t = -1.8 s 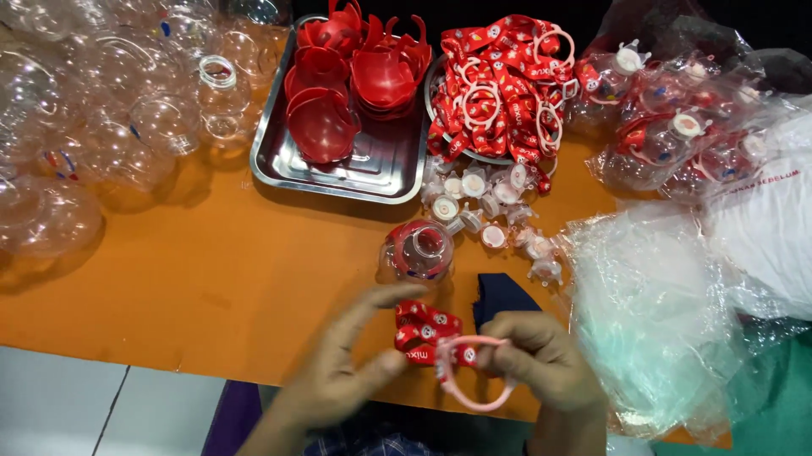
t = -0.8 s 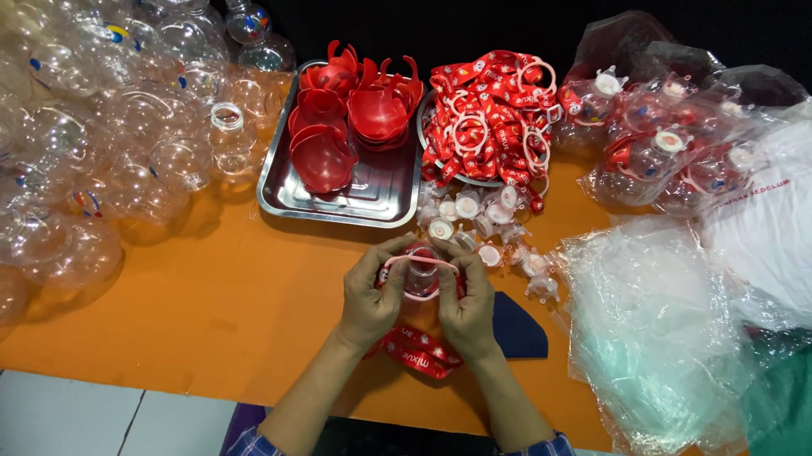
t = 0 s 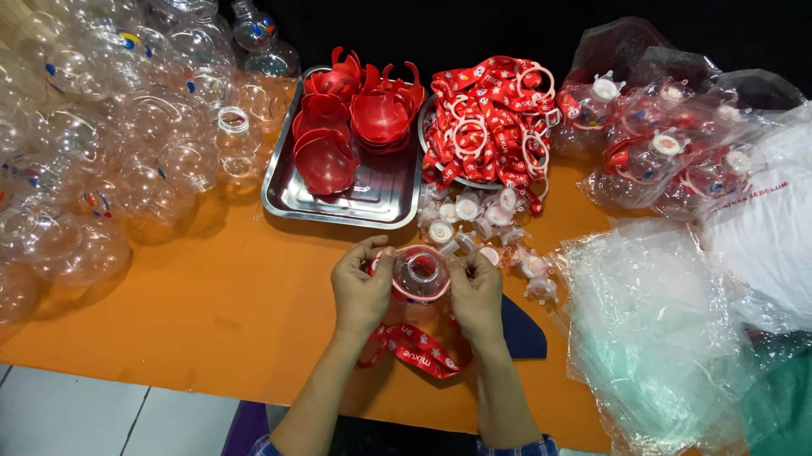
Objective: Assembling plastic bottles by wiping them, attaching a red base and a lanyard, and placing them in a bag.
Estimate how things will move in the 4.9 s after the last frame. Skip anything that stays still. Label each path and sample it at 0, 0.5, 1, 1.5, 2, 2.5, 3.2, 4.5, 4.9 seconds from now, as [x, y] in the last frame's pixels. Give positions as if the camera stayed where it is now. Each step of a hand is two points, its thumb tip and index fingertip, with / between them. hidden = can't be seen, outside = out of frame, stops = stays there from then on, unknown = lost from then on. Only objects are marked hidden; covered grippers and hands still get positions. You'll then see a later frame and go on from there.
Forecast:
red lanyard with pink ring: [416, 332] [414, 335] [414, 335] [414, 332] [417, 325] [407, 298] [405, 289] [424, 304] [431, 301]
left hand: [389, 252]/[382, 266] [391, 264]/[385, 273] [392, 267]/[382, 280] [382, 262]/[384, 273] [392, 302]/[382, 261] [328, 276]/[322, 250] [307, 270]/[298, 250] [344, 283]/[334, 252] [413, 313]/[373, 253]
right hand: [453, 258]/[453, 273] [450, 268]/[448, 277] [451, 271]/[448, 280] [446, 283]/[451, 273] [479, 287]/[478, 265] [508, 280]/[506, 268] [504, 294]/[507, 280] [518, 315]/[523, 303] [559, 337]/[557, 330]

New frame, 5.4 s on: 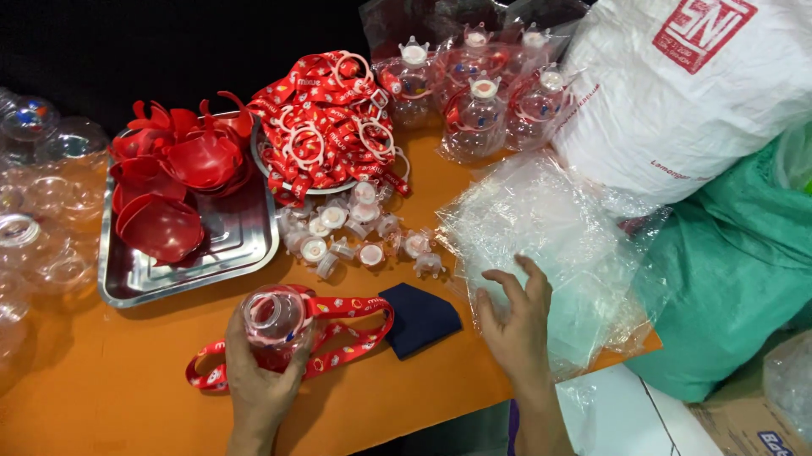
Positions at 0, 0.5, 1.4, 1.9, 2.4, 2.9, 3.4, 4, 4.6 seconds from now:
red lanyard with pink ring: [311, 339] [311, 339] [303, 345] [296, 349] [296, 349] [296, 348] [292, 351] [291, 356] [280, 360]
white crown-shaped cap: [429, 265] [429, 265] [429, 265] [424, 270] [419, 274] [409, 277] [394, 277] [324, 303] [268, 310]
right hand: [482, 293]/[483, 278] [482, 281]/[504, 256] [432, 275]/[441, 253] [427, 277]/[427, 256] [422, 278]/[426, 259] [421, 279]/[418, 268] [405, 281]/[402, 280] [326, 285]/[324, 288] [265, 296]/[268, 297]

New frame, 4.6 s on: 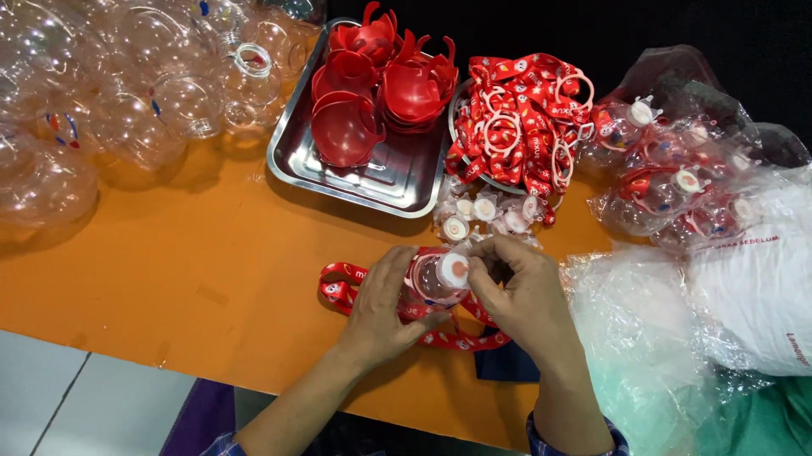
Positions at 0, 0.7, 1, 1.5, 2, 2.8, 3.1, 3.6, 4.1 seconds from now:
red lanyard with pink ring: [419, 312] [407, 311] [410, 309] [415, 307] [417, 311] [432, 321] [446, 328] [466, 342] [482, 362]
left hand: [448, 323]/[417, 250] [445, 316]/[415, 250] [447, 315]/[418, 250] [449, 316]/[418, 248] [448, 316]/[418, 248] [446, 317]/[406, 247] [443, 318]/[411, 248] [449, 323]/[419, 252] [429, 318]/[407, 265]
right hand: [472, 257]/[468, 259] [424, 271]/[465, 265] [443, 303]/[438, 236] [447, 292]/[444, 236] [450, 287]/[451, 214] [446, 314]/[473, 256] [448, 313]/[466, 263] [484, 301]/[479, 271] [498, 307]/[503, 283]

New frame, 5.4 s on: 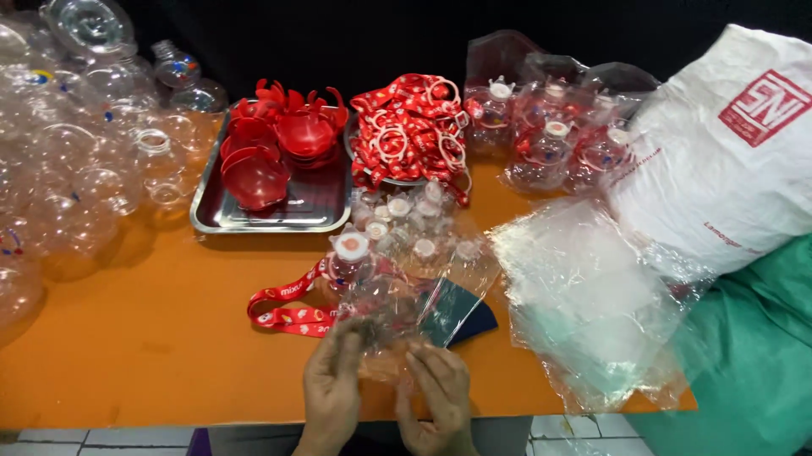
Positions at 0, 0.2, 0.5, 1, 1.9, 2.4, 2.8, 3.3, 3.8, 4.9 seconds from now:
clear plastic bag: [412, 310] [396, 324] [406, 342] [409, 314] [421, 319] [429, 338] [439, 340] [456, 352] [468, 355] [433, 365]
left hand: [355, 338]/[366, 321] [321, 337]/[342, 319] [324, 339]/[352, 333] [369, 372]/[329, 331] [357, 356]/[364, 349] [340, 292]/[355, 279] [376, 290]/[392, 287] [438, 302]/[449, 292] [410, 312]/[416, 310] [404, 329]/[405, 333]
right hand: [401, 386]/[410, 354] [422, 399]/[440, 358] [480, 299]/[491, 267] [494, 297]/[490, 297] [466, 308]/[493, 260] [500, 256]/[488, 263] [535, 255]/[512, 266] [457, 277]/[457, 269] [588, 215]/[565, 239] [549, 418]/[498, 419]

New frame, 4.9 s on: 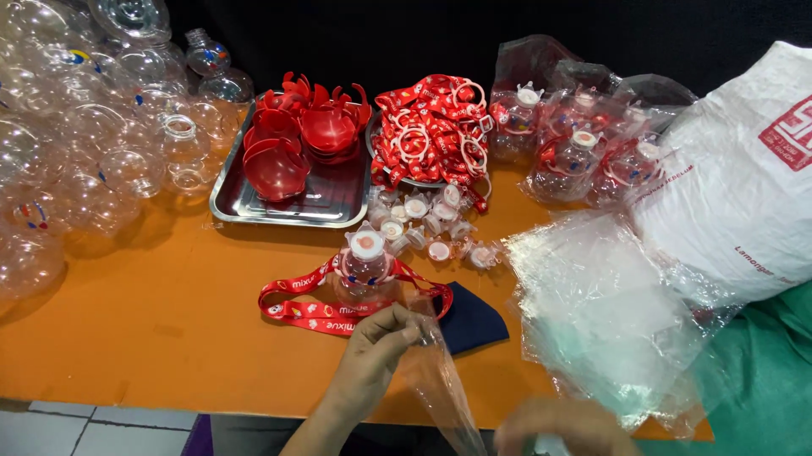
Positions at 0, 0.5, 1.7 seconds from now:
clear plastic bag: [441, 374] [389, 379] [392, 287]
left hand: [415, 334]/[415, 338] [348, 315]/[355, 327] [333, 243]/[338, 254]
right hand: [560, 441]/[504, 436] [446, 327]/[439, 329] [392, 232]/[394, 245]

